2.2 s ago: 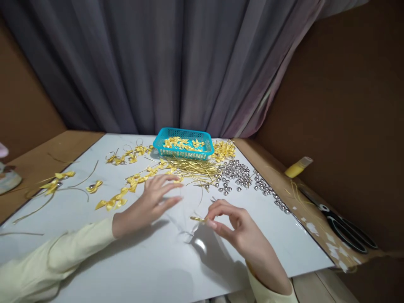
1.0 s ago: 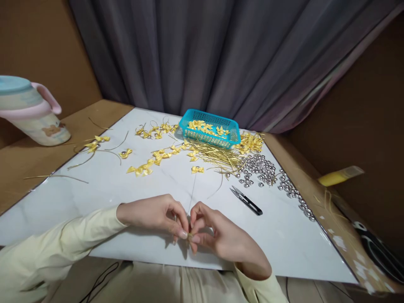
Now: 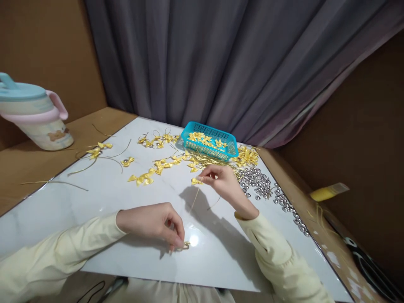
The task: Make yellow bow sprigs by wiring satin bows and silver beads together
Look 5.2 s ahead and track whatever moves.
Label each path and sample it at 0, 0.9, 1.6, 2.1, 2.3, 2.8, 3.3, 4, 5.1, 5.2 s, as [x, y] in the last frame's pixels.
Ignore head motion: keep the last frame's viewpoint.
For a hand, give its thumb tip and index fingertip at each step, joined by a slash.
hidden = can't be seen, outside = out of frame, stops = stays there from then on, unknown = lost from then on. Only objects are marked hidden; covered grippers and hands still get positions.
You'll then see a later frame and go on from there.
yellow satin bow with silver bead: [196, 181] [201, 181] [201, 181] [201, 181] [201, 181] [201, 181] [201, 181] [201, 181] [205, 180] [207, 181]
thin gold wire: [186, 245] [193, 230] [189, 231] [190, 230] [190, 231] [189, 233] [188, 236] [191, 225] [228, 187] [228, 186]
left hand: [185, 248]/[182, 251] [191, 235]/[189, 238] [188, 236]/[187, 239] [189, 235]/[188, 236] [188, 235]/[187, 236] [187, 236]/[186, 238] [185, 239]/[185, 243] [189, 230]/[188, 237] [206, 181]/[201, 183] [208, 180]/[203, 183]
right hand: [197, 176]/[199, 180] [191, 234]/[195, 240] [188, 237]/[191, 242] [189, 236]/[191, 240] [190, 235]/[190, 240] [189, 239]/[188, 240] [188, 245]/[186, 245] [198, 230]/[188, 236] [236, 188]/[233, 194] [236, 188]/[234, 193]

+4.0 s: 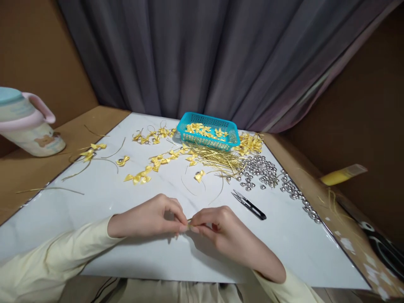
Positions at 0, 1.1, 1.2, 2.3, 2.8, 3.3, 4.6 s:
yellow satin bow with silver bead: [199, 175] [204, 173] [206, 174] [224, 174] [211, 176] [216, 185] [224, 187]
thin gold wire: [189, 223] [228, 180] [228, 179] [224, 179] [238, 174] [229, 181] [229, 188]
left hand: [186, 229]/[187, 236] [205, 175]/[200, 177] [207, 173]/[202, 177] [219, 174]/[222, 179] [211, 173]/[212, 177] [217, 198]/[219, 187] [226, 184]/[223, 192]
right hand: [197, 228]/[186, 235] [236, 180]/[234, 187] [236, 180]/[234, 186] [232, 178]/[230, 182] [245, 171]/[248, 178] [231, 177]/[231, 181] [234, 188]/[233, 200]

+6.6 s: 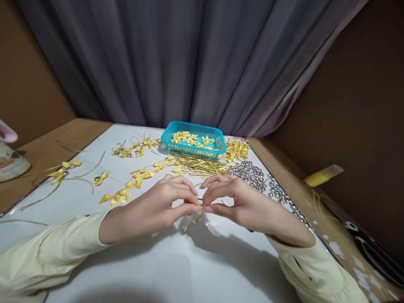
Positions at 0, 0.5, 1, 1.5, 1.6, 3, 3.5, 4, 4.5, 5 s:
yellow satin bow with silver bead: [198, 218] [198, 216] [191, 207] [189, 210] [189, 211] [213, 196] [214, 202] [211, 205] [212, 205] [211, 202]
thin gold wire: [200, 203] [202, 215] [204, 211] [209, 218] [208, 221] [216, 206] [211, 209] [214, 212] stops
left hand: [198, 207]/[197, 215] [194, 216]/[196, 225] [193, 187]/[198, 183] [200, 199]/[186, 207] [199, 199]/[188, 207] [210, 197]/[213, 196] [213, 200]/[212, 207] [216, 208]/[212, 214] [213, 201]/[209, 210] [214, 201]/[207, 208]
right hand: [204, 210]/[202, 214] [203, 218]/[202, 221] [215, 213]/[209, 221] [219, 220]/[215, 225] [217, 222]/[214, 227] [220, 201]/[217, 204] [219, 206]/[218, 214] [221, 212]/[218, 220] [219, 206]/[219, 213] [216, 204]/[217, 212]

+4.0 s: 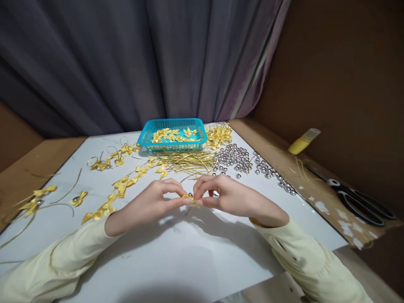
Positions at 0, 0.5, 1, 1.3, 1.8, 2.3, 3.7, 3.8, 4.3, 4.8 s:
yellow satin bow with silver bead: [189, 197] [189, 197] [188, 194] [187, 194] [187, 192] [183, 181] [174, 177] [174, 177] [178, 186] [185, 214]
thin gold wire: [193, 204] [192, 202] [192, 203] [190, 203] [189, 202] [189, 186] [189, 178] [193, 174] [273, 119] [249, 139]
left hand: [193, 199]/[191, 206] [189, 193]/[188, 203] [190, 193]/[187, 201] [188, 191]/[185, 200] [187, 190]/[186, 197] [180, 178]/[178, 187] [175, 178]/[175, 184] [175, 178]/[174, 184] [179, 181]/[177, 189] [183, 210]/[181, 215]
right hand: [200, 202]/[196, 211] [197, 196]/[196, 203] [193, 195]/[194, 203] [192, 194]/[192, 203] [191, 192]/[192, 200] [191, 186]/[189, 185] [194, 179]/[199, 170] [207, 172]/[207, 166] [280, 152]/[281, 130] [251, 126]/[254, 129]

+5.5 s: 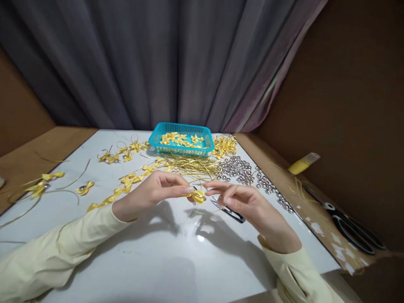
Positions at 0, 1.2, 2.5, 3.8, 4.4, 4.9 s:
yellow satin bow with silver bead: [196, 195] [200, 204] [198, 195] [196, 192] [190, 183] [183, 175]
thin gold wire: [205, 190] [205, 220] [195, 210] [189, 216] [187, 205] [183, 194]
left hand: [193, 189]/[193, 199] [193, 200]/[193, 208] [191, 195]/[192, 202] [188, 193]/[189, 198] [181, 181]/[184, 187] [177, 172]/[179, 180]
right hand: [223, 198]/[225, 209] [207, 220]/[206, 233] [207, 205]/[201, 212] [195, 213]/[184, 219] [175, 217]/[171, 226] [182, 223]/[176, 223]

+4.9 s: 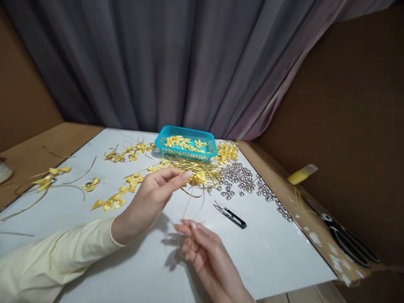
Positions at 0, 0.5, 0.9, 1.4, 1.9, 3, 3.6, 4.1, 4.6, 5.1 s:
yellow satin bow with silver bead: [196, 177] [202, 190] [208, 201] [209, 202] [210, 205] [206, 208] [204, 209] [205, 210] [210, 218] [211, 215]
thin gold wire: [193, 195] [194, 213] [209, 226] [205, 219] [207, 223] [202, 230] [200, 232] [199, 234] [206, 241] [206, 242]
left hand: [191, 173]/[192, 181] [197, 183]/[195, 197] [203, 193]/[201, 207] [204, 194]/[199, 212] [205, 198]/[200, 214] [203, 203]/[202, 211] [207, 213]/[199, 216] [207, 208]/[198, 216] [209, 209]/[205, 225] [210, 205]/[206, 223]
right hand: [190, 223]/[183, 223] [224, 215]/[221, 216] [218, 226]/[211, 237] [227, 225]/[222, 239] [221, 225]/[214, 233] [218, 216]/[210, 232] [216, 219]/[212, 237] [217, 218]/[212, 234] [221, 226]/[215, 240] [221, 226]/[216, 240]

